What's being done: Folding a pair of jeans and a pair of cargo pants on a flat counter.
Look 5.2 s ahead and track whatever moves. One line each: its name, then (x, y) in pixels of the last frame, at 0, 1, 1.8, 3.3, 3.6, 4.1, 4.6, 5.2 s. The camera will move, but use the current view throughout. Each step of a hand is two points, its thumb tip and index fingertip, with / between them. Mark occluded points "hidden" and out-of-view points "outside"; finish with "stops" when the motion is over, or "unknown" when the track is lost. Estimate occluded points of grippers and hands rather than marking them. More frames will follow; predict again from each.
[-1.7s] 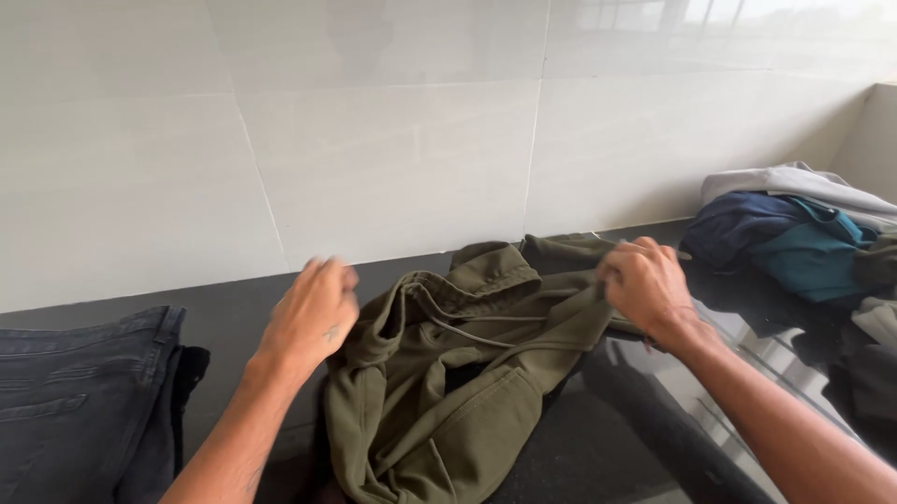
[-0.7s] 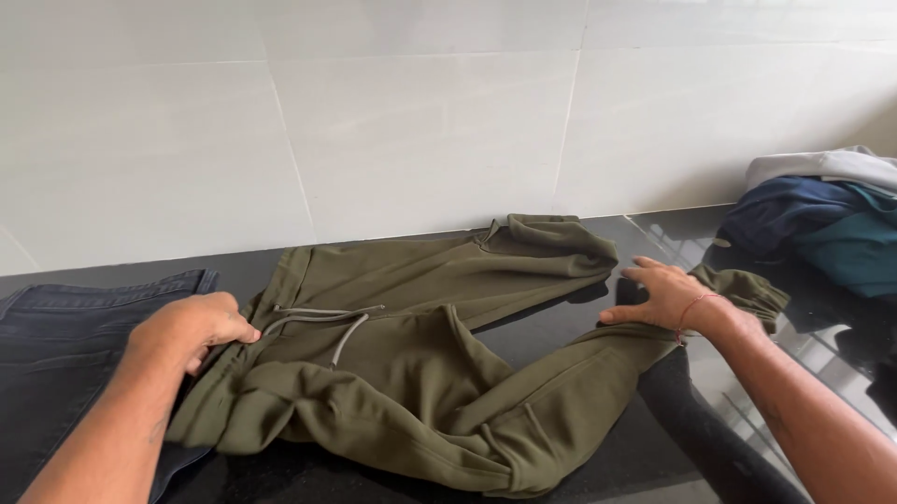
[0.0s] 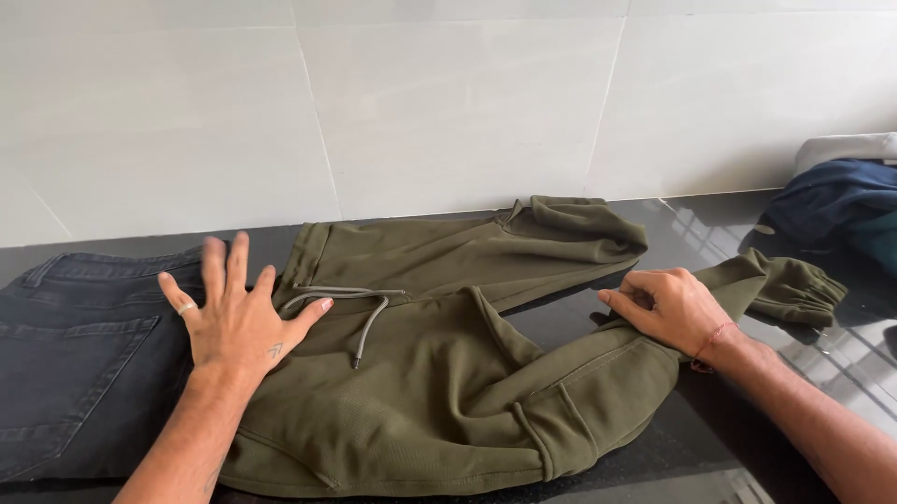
olive green cargo pants: (462, 343) (455, 338) (436, 334) (430, 330) (434, 330) (431, 328) (435, 320) (440, 314)
folded dark grey jeans stack: (91, 357) (34, 363) (171, 301) stops
left hand: (325, 308)/(265, 273) (213, 304)/(161, 293) (309, 318)/(274, 281) (397, 361)/(374, 315) (392, 361)/(371, 312) (397, 365)/(371, 308) (405, 402)/(372, 314) (376, 333)/(343, 275)
right hand: (605, 299)/(630, 310) (607, 298)/(635, 314) (640, 357)/(667, 316) (824, 293)/(828, 294) (834, 316)/(828, 284) (870, 286)/(862, 281) (830, 305)/(880, 269) (585, 239)/(604, 234)

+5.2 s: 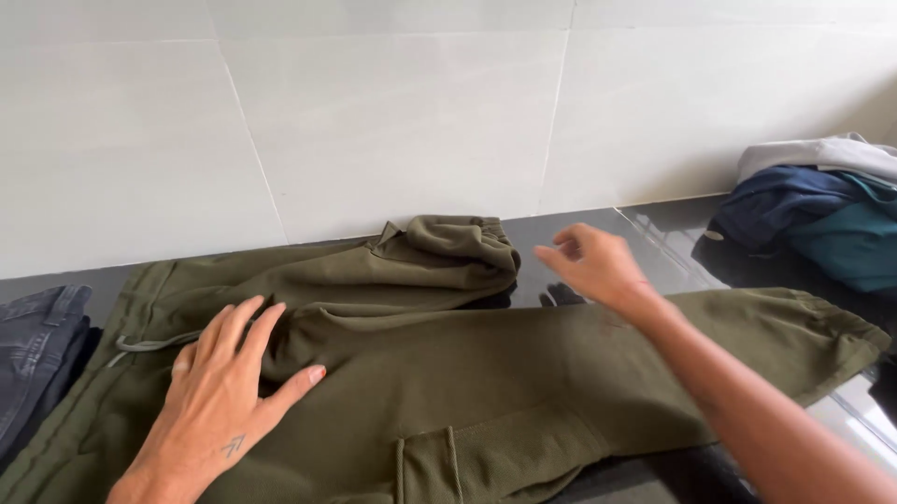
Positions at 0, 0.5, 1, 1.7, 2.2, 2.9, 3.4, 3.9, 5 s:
olive green cargo pants: (385, 343) (377, 341) (389, 346) (399, 351) (407, 350) (430, 342) (425, 339) (412, 331) (413, 324)
left hand: (313, 371)/(276, 308) (301, 384)/(262, 326) (304, 385)/(261, 337) (308, 329)/(289, 312) (307, 315)/(284, 287) (154, 347)/(135, 311) (159, 349)/(127, 313) (226, 326)/(231, 300) (242, 330)/(244, 325)
right hand: (538, 252)/(558, 245) (516, 223)/(519, 237) (686, 219)/(705, 207) (631, 260)/(636, 247) (598, 278)/(593, 252) (390, 303)/(386, 295) (272, 322)/(274, 314) (278, 315)/(277, 313) (271, 325)/(274, 322)

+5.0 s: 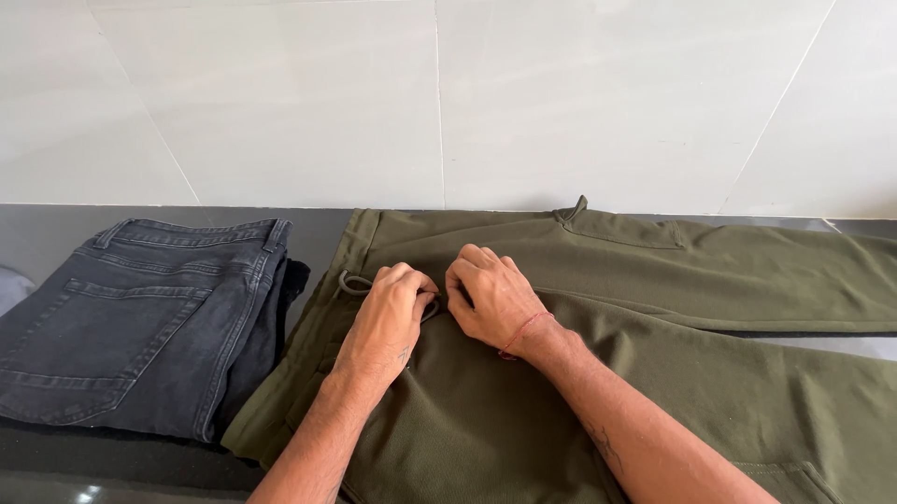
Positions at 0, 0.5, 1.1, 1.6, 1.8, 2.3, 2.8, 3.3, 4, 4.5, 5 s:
left hand: (430, 295)/(428, 290) (433, 296)/(432, 290) (421, 290)/(405, 270) (425, 289)/(411, 276) (429, 291)/(414, 278) (434, 292)/(425, 281) (419, 288)/(410, 282) (364, 291)/(363, 259) (341, 294)/(334, 276) (335, 295)/(341, 259) (363, 300)/(380, 280)
right hand: (453, 294)/(457, 291) (449, 298)/(455, 292) (452, 297)/(454, 291) (450, 298)/(455, 291) (449, 300)/(454, 293) (449, 300)/(455, 296) (465, 287)/(468, 288) (502, 255)/(508, 268) (420, 313)/(428, 296) (484, 265)/(481, 268) (449, 277)/(436, 242)

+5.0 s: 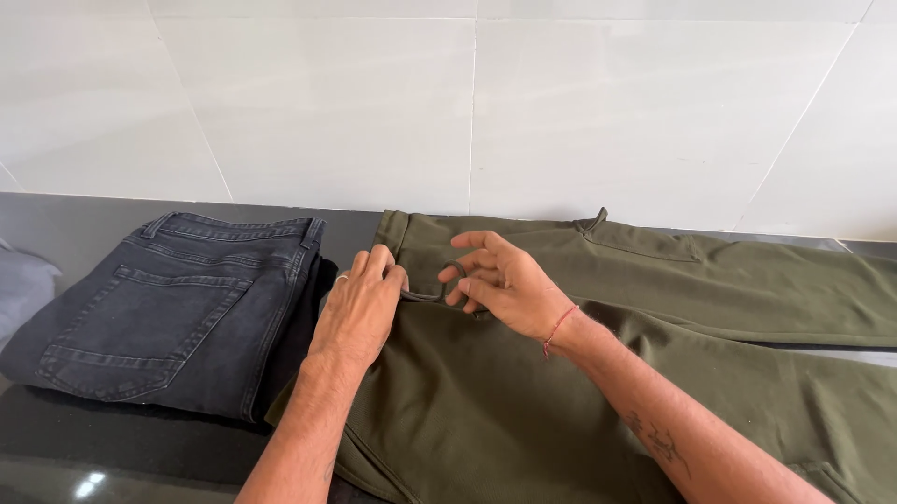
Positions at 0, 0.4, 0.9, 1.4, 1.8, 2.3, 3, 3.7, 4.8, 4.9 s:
olive green cargo pants: (617, 330) (621, 328) (599, 321) (593, 322) (598, 322) (600, 325) (595, 321) (587, 323) stops
left hand: (381, 300)/(398, 282) (372, 240)/(374, 239) (335, 247)/(344, 260) (357, 281)/(355, 260) (319, 250)/(303, 229) (318, 304)/(323, 273) (354, 275)/(354, 303) (335, 300)/(346, 281) (348, 320)/(353, 315) (357, 301)/(356, 302)
right hand: (468, 281)/(456, 246) (448, 265)/(444, 257) (396, 271)/(399, 264) (390, 293)/(365, 254) (388, 303)/(355, 256) (398, 317)/(346, 250) (390, 286)/(381, 238) (379, 269)/(392, 234) (367, 266)/(375, 237) (366, 262)/(376, 236)

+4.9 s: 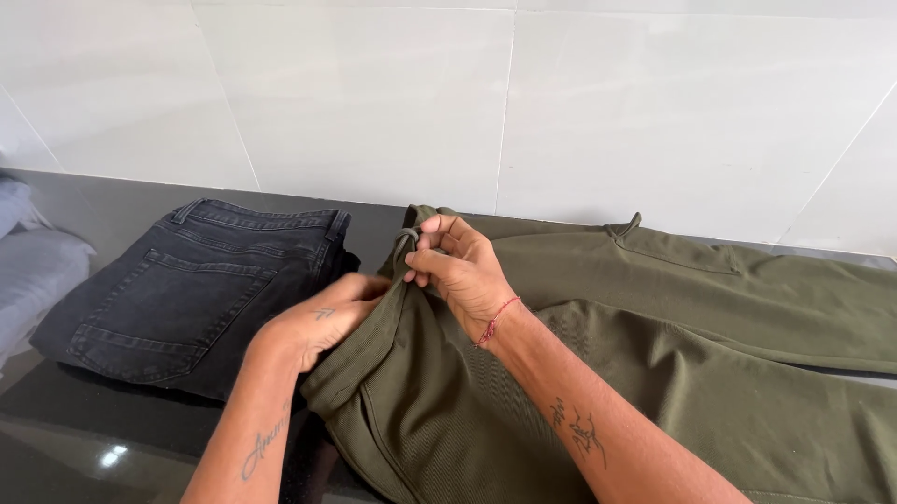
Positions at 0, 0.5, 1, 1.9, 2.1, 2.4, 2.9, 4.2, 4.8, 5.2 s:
olive green cargo pants: (638, 333) (639, 330) (633, 328) (629, 327) (631, 326) (633, 326) (633, 327) (633, 333) (641, 349) (643, 351)
left hand: (396, 296)/(394, 297) (386, 289)/(376, 312) (345, 350)/(322, 333) (360, 307)/(358, 283) (362, 297)/(342, 267) (356, 287)/(348, 275) (395, 264)/(396, 256) (400, 277)/(361, 299) (378, 267)/(361, 296) (357, 282)/(368, 286)
right hand: (411, 257)/(420, 231) (403, 258)/(407, 235) (437, 292)/(441, 265) (437, 295)/(450, 255) (415, 309)/(449, 256) (414, 310)/(449, 256) (416, 311)/(451, 257) (615, 230)/(619, 232) (681, 287)/(695, 252) (685, 291)/(698, 255)

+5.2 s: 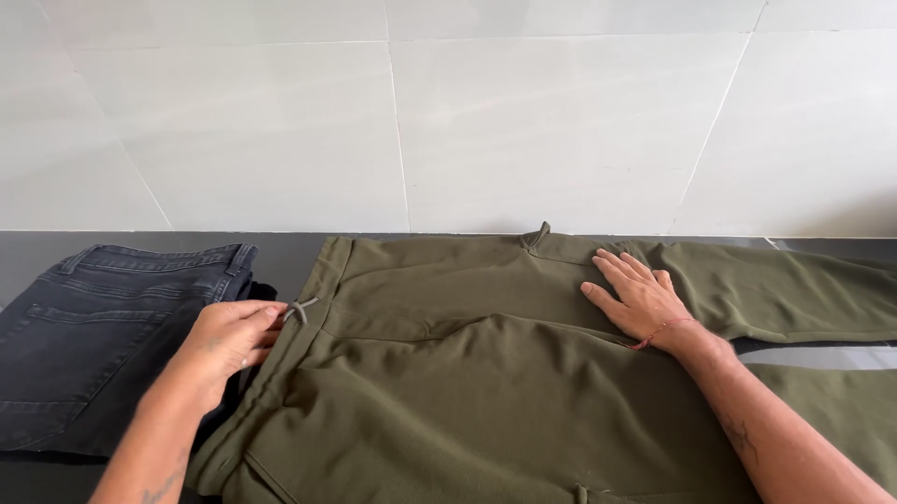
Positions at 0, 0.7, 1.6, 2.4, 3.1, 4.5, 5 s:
olive green cargo pants: (554, 350) (547, 352) (559, 353) (536, 338) (531, 347) (534, 347) (550, 339)
left hand: (274, 313)/(288, 316) (265, 339)/(237, 332) (294, 372)/(239, 378) (362, 346)/(338, 303) (375, 288)/(346, 271) (391, 276)/(368, 263) (533, 316)/(506, 307)
right hand: (587, 290)/(599, 256) (589, 291)/(597, 258) (636, 325)/(641, 302) (865, 328)/(888, 302) (833, 304)/(864, 324) (727, 284)/(752, 259) (665, 277)/(675, 269)

